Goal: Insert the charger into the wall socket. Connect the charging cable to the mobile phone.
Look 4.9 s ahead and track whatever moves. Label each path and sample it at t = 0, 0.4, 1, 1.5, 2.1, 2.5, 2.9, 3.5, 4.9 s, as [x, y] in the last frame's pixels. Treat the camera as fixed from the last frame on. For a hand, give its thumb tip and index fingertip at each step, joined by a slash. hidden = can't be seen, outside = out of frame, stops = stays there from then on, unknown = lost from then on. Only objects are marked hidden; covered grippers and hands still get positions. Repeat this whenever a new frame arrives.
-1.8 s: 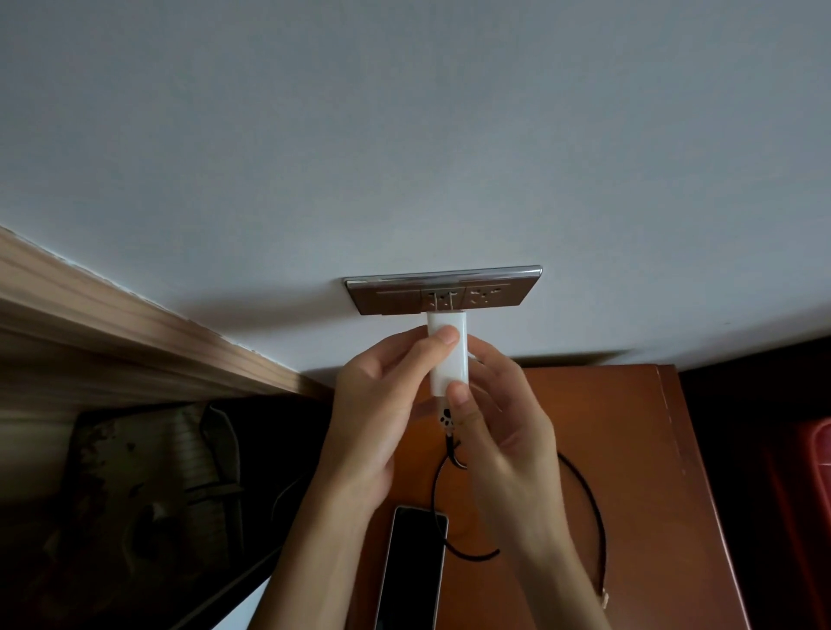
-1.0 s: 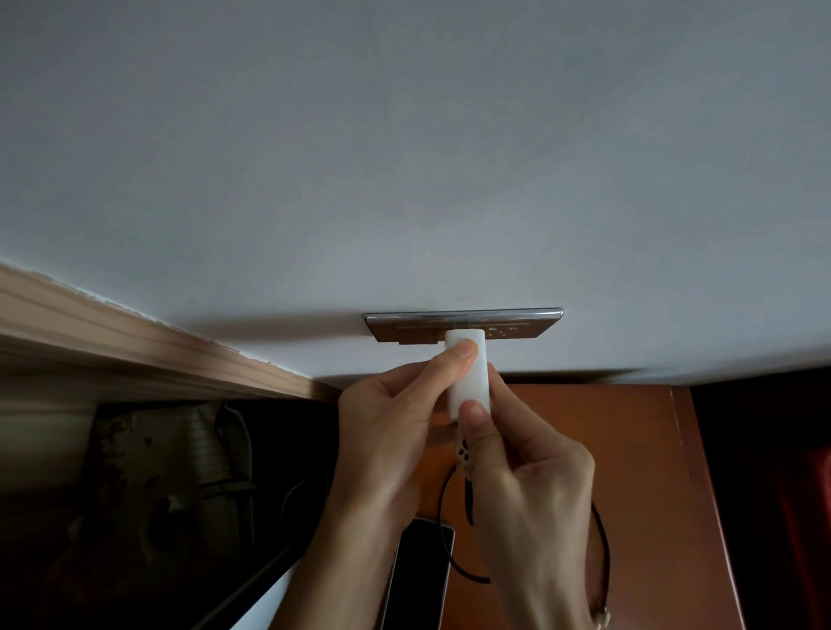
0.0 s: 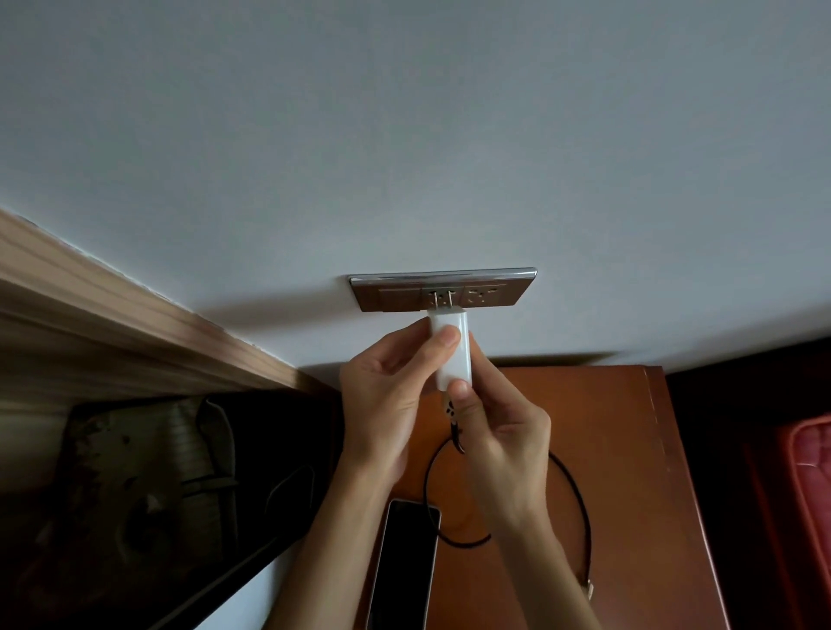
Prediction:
white wall charger: [451, 349] [448, 310] [445, 344] [447, 319] [444, 314] [444, 314] hidden hidden hidden
black charging cable: [457, 544] [454, 553] [453, 557] [453, 557] [453, 557] [453, 557] [453, 557] [441, 560] [383, 578]
phone with gray edges: [405, 566] [405, 566] [405, 566] [405, 566] [405, 566] [405, 566] [405, 566] [412, 553] [404, 627]
left hand: [455, 333]/[451, 325] [451, 284]/[454, 317] [455, 326]/[443, 328] [449, 299]/[456, 317] [422, 392]/[445, 399] [415, 559]/[420, 553] [420, 606]/[418, 591] [444, 596]/[393, 547] [399, 585]/[400, 594]
right hand: [458, 385]/[463, 337] [454, 321]/[436, 317] [453, 366]/[454, 322] [449, 356]/[454, 308] [495, 423]/[474, 396] [557, 589]/[548, 608] outside/[589, 608] [580, 624]/[579, 599] outside

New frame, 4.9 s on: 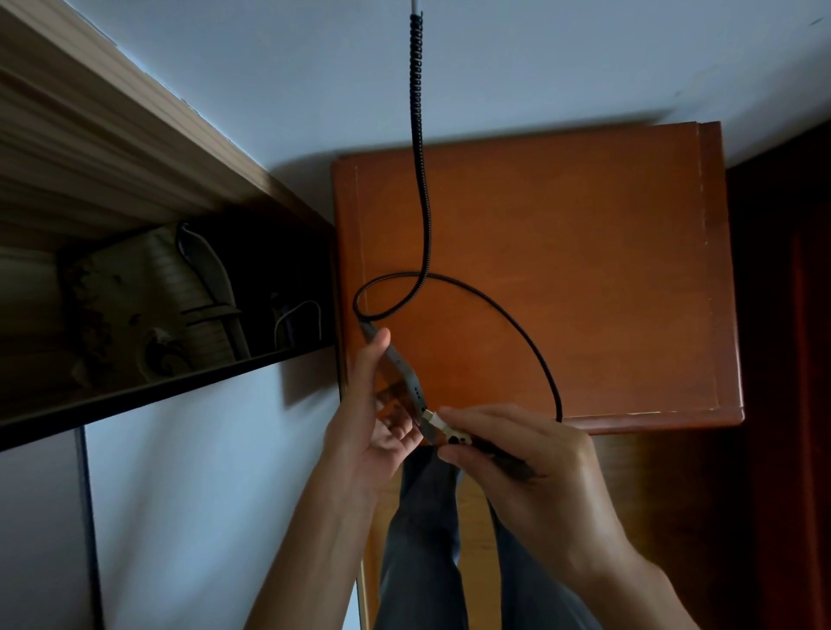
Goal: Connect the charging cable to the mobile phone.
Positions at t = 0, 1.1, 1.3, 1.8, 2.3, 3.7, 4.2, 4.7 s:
black charging cable: [364, 316] [371, 326] [368, 325] [399, 332] [442, 360] [523, 367] [435, 358] [383, 348]
phone with gray edges: [400, 381] [364, 367] [359, 372] [292, 341] [374, 321] [397, 315] stops
left hand: [389, 339]/[398, 363] [377, 341]/[377, 369] [376, 345]/[373, 371] [320, 326]/[301, 339] [416, 318]/[354, 312] [447, 473]/[449, 458] [417, 499]/[419, 493] [325, 444]/[332, 450]
right hand: [451, 453]/[443, 407] [424, 437]/[423, 407] [406, 437]/[407, 414] [446, 492]/[441, 489] [412, 517]/[409, 539] [420, 477]/[432, 473] [399, 472]/[394, 434] [392, 410]/[378, 371]

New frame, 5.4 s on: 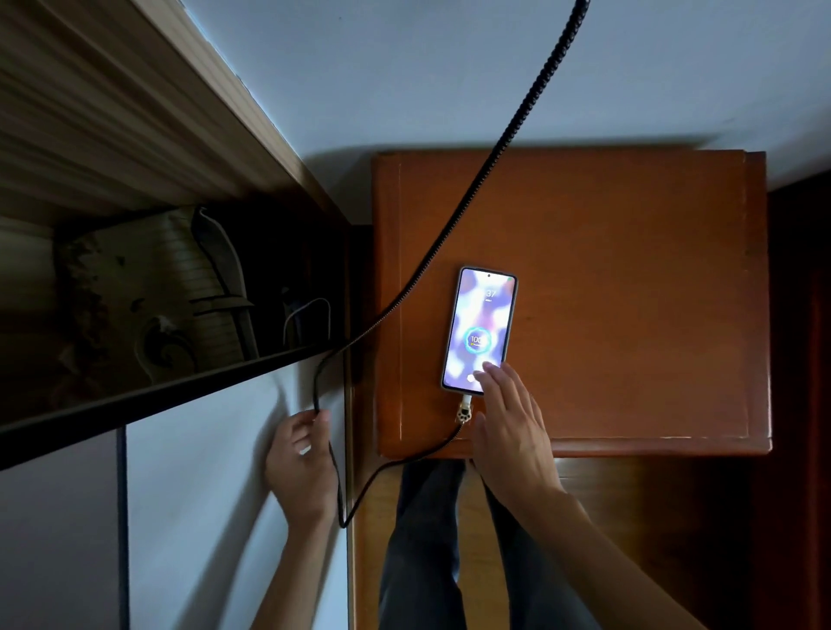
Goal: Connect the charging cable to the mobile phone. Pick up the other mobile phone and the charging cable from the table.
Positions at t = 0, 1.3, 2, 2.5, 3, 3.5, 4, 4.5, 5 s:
black charging cable: [370, 327] [779, 505] [779, 505] [779, 505] [779, 505] hidden hidden hidden hidden
left hand: [324, 415]/[320, 414] [489, 477]/[507, 407] unknown

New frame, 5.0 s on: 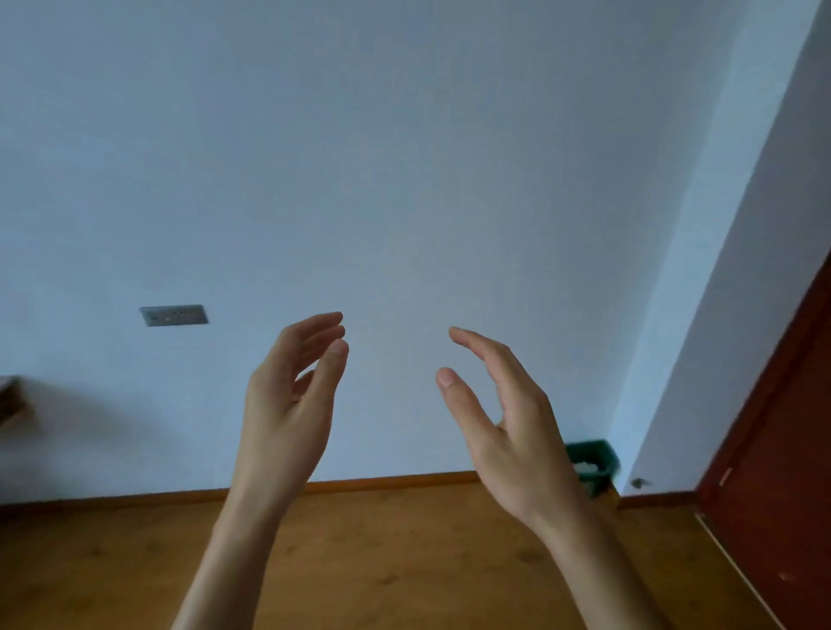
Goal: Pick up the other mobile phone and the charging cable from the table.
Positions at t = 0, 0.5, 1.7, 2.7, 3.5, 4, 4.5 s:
left hand: [338, 345]/[343, 318] [185, 279]/[185, 259] outside outside outside outside outside
right hand: [443, 376]/[445, 332] [246, 280]/[244, 259] outside outside outside outside outside

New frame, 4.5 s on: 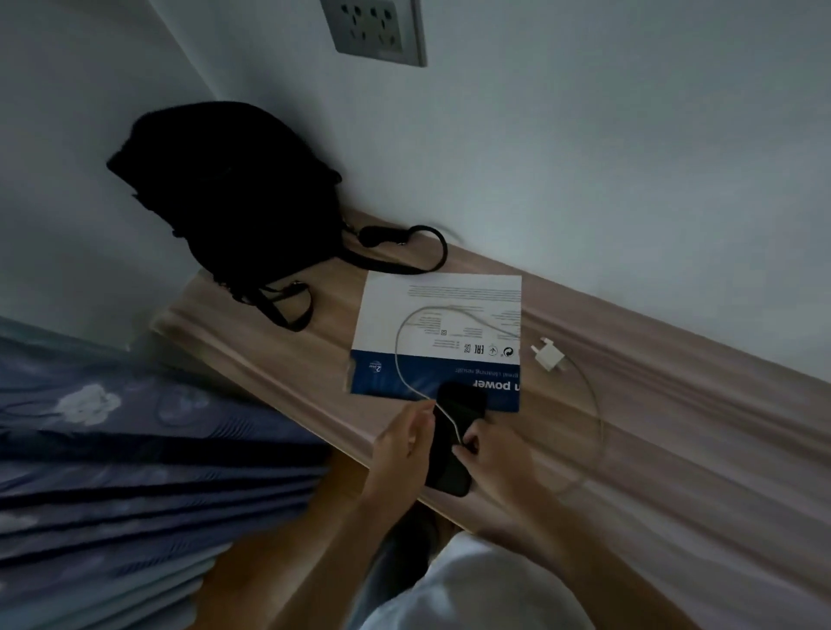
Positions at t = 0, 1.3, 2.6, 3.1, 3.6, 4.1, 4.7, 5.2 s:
black phone: [454, 438] [454, 438] [454, 438] [460, 446] [460, 429] [405, 363] [128, 487] hidden
white cable with cube charger: [487, 322] [473, 222] [492, 244] [536, 370] [546, 379] [484, 326] [490, 376] outside
left hand: [427, 416]/[439, 406] [330, 86]/[344, 78] [360, 264]/[380, 245] [469, 414]/[440, 379] [484, 423]/[442, 373] [407, 335]/[384, 316] [100, 436]/[142, 321] unknown
right hand: [453, 443]/[466, 442] [458, 279]/[451, 310] [443, 198]/[420, 213] [516, 289]/[485, 326] [549, 315]/[518, 352] [473, 281]/[434, 316] [387, 600]/[246, 610] unknown

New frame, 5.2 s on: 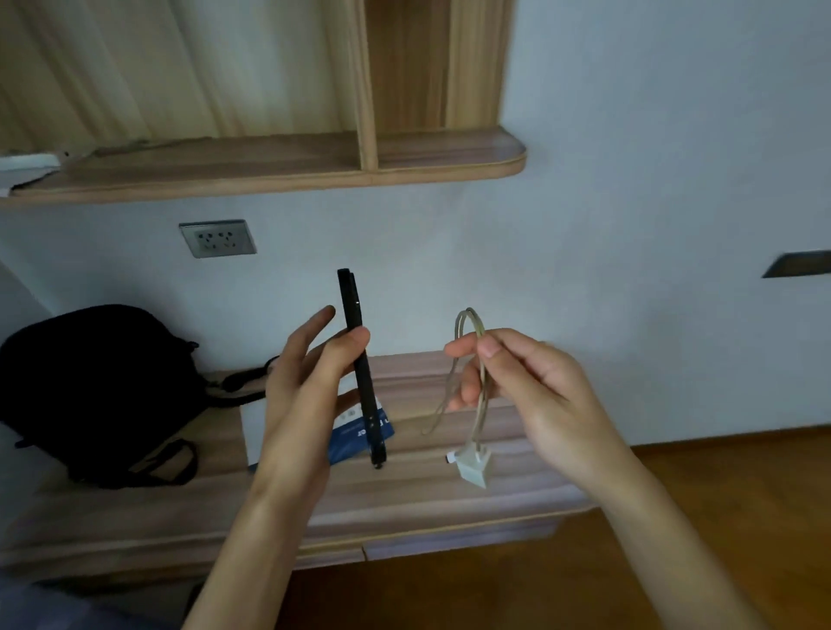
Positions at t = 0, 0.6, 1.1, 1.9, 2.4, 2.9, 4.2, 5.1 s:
black phone: [362, 369] outside outside outside outside outside outside hidden
white cable with cube charger: [474, 390] outside outside outside outside outside hidden hidden
left hand: [356, 337]/[341, 299] [826, 321]/[723, 274] outside outside outside outside outside unknown
right hand: [484, 342]/[445, 350] outside outside outside outside outside unknown

